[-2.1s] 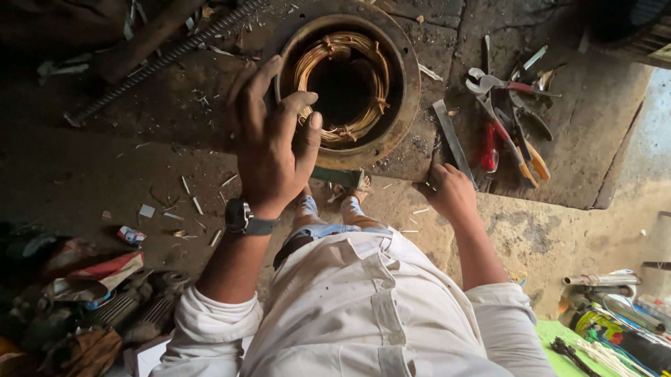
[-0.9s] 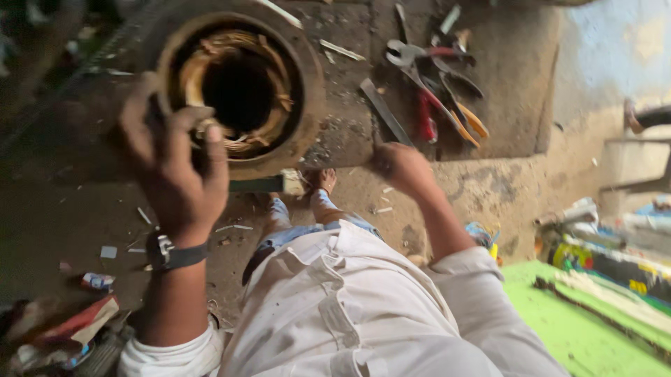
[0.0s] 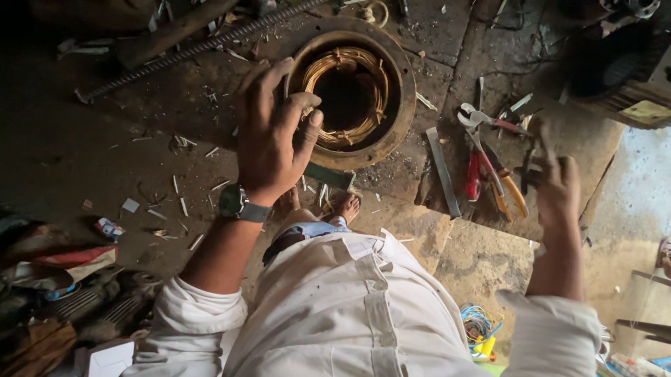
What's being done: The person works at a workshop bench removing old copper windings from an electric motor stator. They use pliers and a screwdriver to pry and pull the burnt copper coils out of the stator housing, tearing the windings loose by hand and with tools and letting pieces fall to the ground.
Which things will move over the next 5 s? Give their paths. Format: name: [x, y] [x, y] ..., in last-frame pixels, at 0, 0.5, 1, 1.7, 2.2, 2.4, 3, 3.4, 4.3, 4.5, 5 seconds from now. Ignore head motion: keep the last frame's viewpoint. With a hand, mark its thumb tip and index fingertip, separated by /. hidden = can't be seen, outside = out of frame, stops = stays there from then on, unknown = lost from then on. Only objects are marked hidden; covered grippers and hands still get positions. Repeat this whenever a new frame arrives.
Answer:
dark metal cutting pliers: [530, 157] [481, 151] [411, 115] [406, 114] [403, 110] [402, 106] [416, 118] [424, 127] [405, 118] [399, 119] [396, 118]
left hand: [317, 115]/[313, 101] [344, 121]/[337, 108] [362, 140]/[363, 124] [359, 136]/[355, 106] [352, 132]/[352, 102] [353, 131]/[350, 103] [351, 126]/[349, 99] [354, 127]/[351, 101] [357, 109]/[368, 100] [358, 109]/[365, 101] [361, 105]/[366, 93]
right hand: [547, 147]/[542, 153] [473, 180]/[468, 174] [444, 142]/[447, 125] [435, 149]/[440, 128] [451, 109]/[446, 95] [475, 100]/[452, 85] [438, 149]/[448, 118] [425, 151]/[438, 142] [428, 146]/[446, 142] [436, 142]/[453, 143] [440, 121]/[443, 102]

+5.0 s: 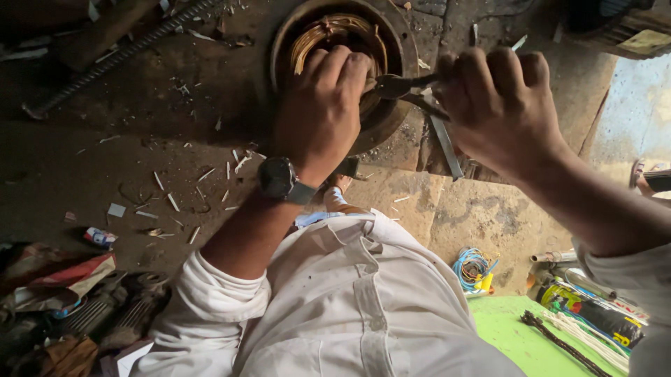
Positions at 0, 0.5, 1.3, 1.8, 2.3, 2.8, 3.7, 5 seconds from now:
dark metal cutting pliers: [398, 87] [422, 103] [436, 95] [405, 84] [404, 86] [424, 99] [439, 104] [386, 103]
left hand: [358, 78]/[362, 63] [362, 71]/[364, 52] [366, 65]/[363, 51] [358, 82]/[381, 63] [356, 83]/[388, 68] [352, 77]/[376, 45] [366, 67]/[361, 53] [332, 110]/[330, 98]
right hand: [448, 85]/[451, 63] [421, 119]/[425, 118] [435, 124]/[445, 101] [428, 98]/[446, 82] [449, 99]/[470, 94] [446, 132]/[463, 95] [442, 132]/[448, 108] [433, 113]/[433, 104]

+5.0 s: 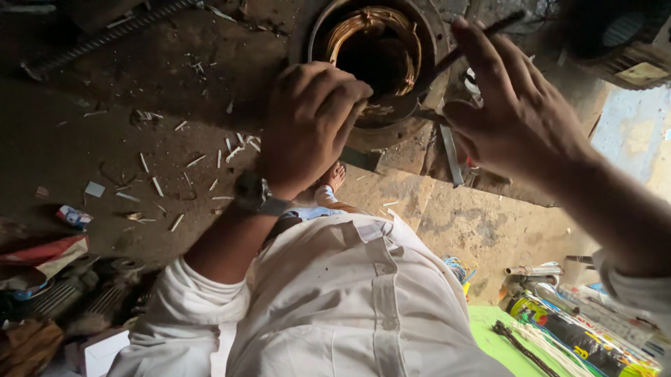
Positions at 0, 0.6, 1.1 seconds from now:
dark metal cutting pliers: [411, 104] [394, 94] [390, 93]
right hand: [456, 118]/[458, 109] [457, 48]/[431, 34] [422, 63]/[389, 43]

